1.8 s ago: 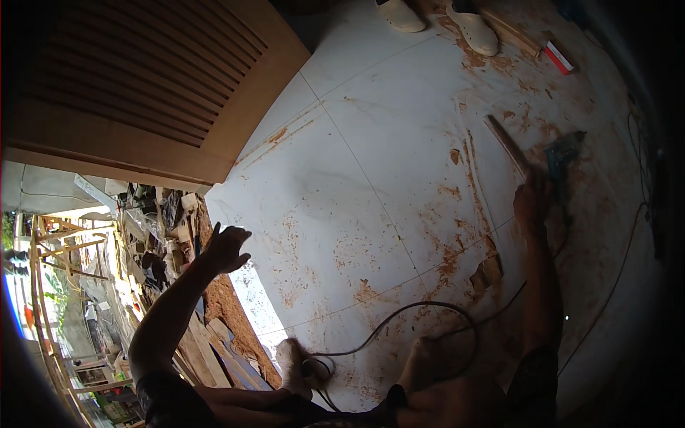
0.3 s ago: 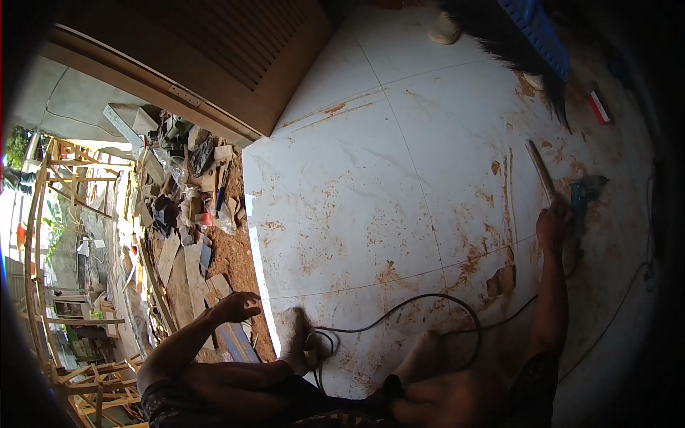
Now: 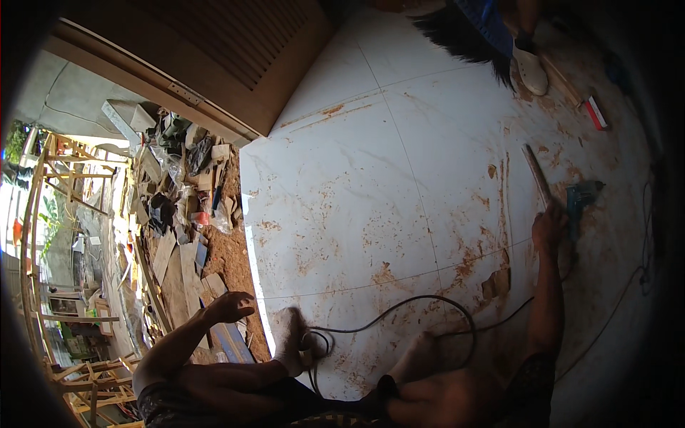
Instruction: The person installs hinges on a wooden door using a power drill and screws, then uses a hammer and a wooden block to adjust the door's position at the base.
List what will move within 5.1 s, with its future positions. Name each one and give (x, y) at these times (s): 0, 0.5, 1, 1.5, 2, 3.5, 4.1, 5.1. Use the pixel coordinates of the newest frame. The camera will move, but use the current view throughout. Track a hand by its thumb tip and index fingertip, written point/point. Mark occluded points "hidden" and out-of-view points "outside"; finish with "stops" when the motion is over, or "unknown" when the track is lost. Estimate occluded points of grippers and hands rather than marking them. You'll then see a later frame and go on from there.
hammer with wooden handle: (542, 185) (549, 212) (539, 282) (207, 424) stops
left hand: (253, 311)/(252, 298) (243, 341)/(239, 327) (257, 297)/(255, 280) (308, 334)/(308, 324) (330, 352)/(331, 341) (327, 357)/(323, 350) stops
right hand: (542, 215)/(554, 199) (541, 233)/(556, 218) (537, 296)/(550, 286) (485, 330)/(498, 290) (380, 378)/(385, 339) (359, 373)/(372, 334) (359, 379)/(367, 341) (370, 371)/(378, 331)

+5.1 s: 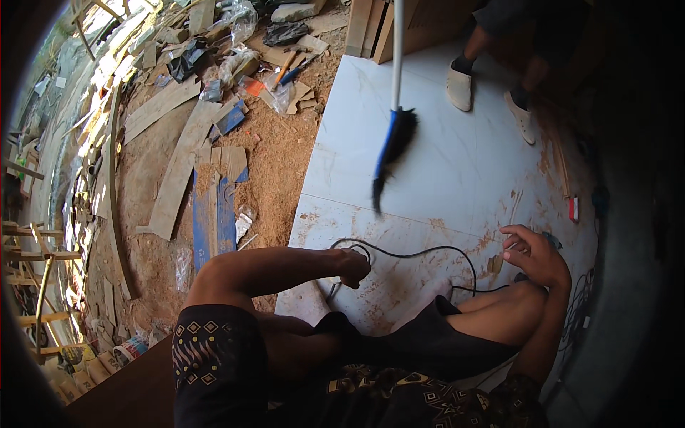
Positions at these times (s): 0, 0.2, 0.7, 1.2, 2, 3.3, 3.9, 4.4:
right hand: (506, 257)/(505, 232) (508, 261)/(507, 235) (526, 149)/(522, 120) (479, 261)/(475, 230) (483, 241)/(480, 213) (482, 237)/(479, 210) stops

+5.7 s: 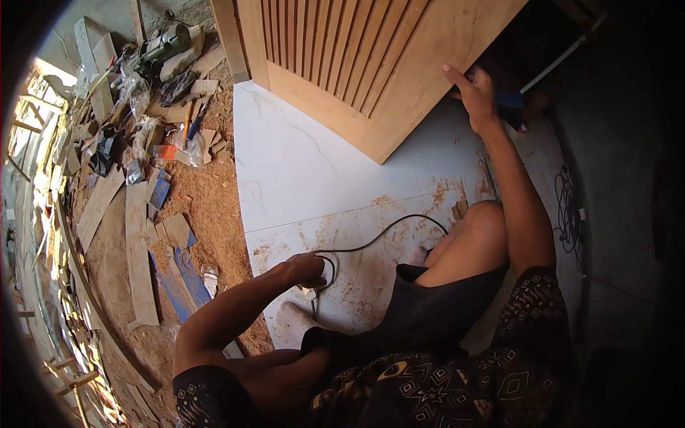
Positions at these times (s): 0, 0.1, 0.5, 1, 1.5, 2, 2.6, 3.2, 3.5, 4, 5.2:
louvered wooden door: (359, 59) (352, 69) (320, 103) (277, 114) (217, 100) hidden hidden outside outside (393, 6) outside
left hand: (326, 285)/(309, 279) (326, 284)/(309, 279) (318, 270)/(303, 265) (304, 186)/(229, 96) (243, 141)/(209, 101) (233, 165)/(199, 131) (231, 165)/(198, 134) (347, 166)/(323, 101) (368, 182)/(381, 116) (330, 227)/(338, 199) (285, 243)/(283, 226)
right hand: (443, 70)/(452, 61) (441, 76)/(442, 69) (375, 121)/(368, 89) (268, 178)/(263, 115) (278, 178)/(268, 101) (320, 226)/(278, 169) (345, 217)/(304, 166) (350, 174)/(361, 79) (415, 99)/(424, 70) (458, 41)/(468, 39) (418, 168)/(411, 149)

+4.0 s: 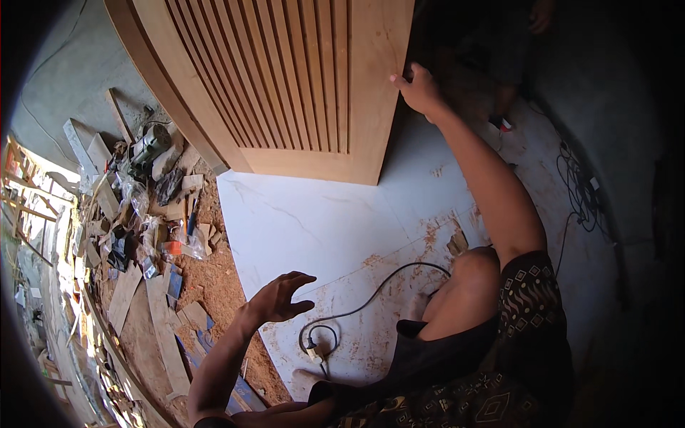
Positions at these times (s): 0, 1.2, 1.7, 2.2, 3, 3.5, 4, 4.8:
louvered wooden door: (294, 86) (193, 120) stops
left hand: (312, 305)/(314, 278) (291, 316)/(287, 300) (285, 319)/(281, 304) (285, 318)/(280, 303) (284, 314)/(281, 301) (287, 311)/(285, 299) (282, 304)/(277, 300) (286, 302)/(288, 302)
right hand: (390, 78)/(402, 69) (386, 227)/(379, 206) (379, 228)/(376, 206) (377, 228)/(373, 208) (372, 227)/(369, 206) (366, 229)/(363, 210) stops

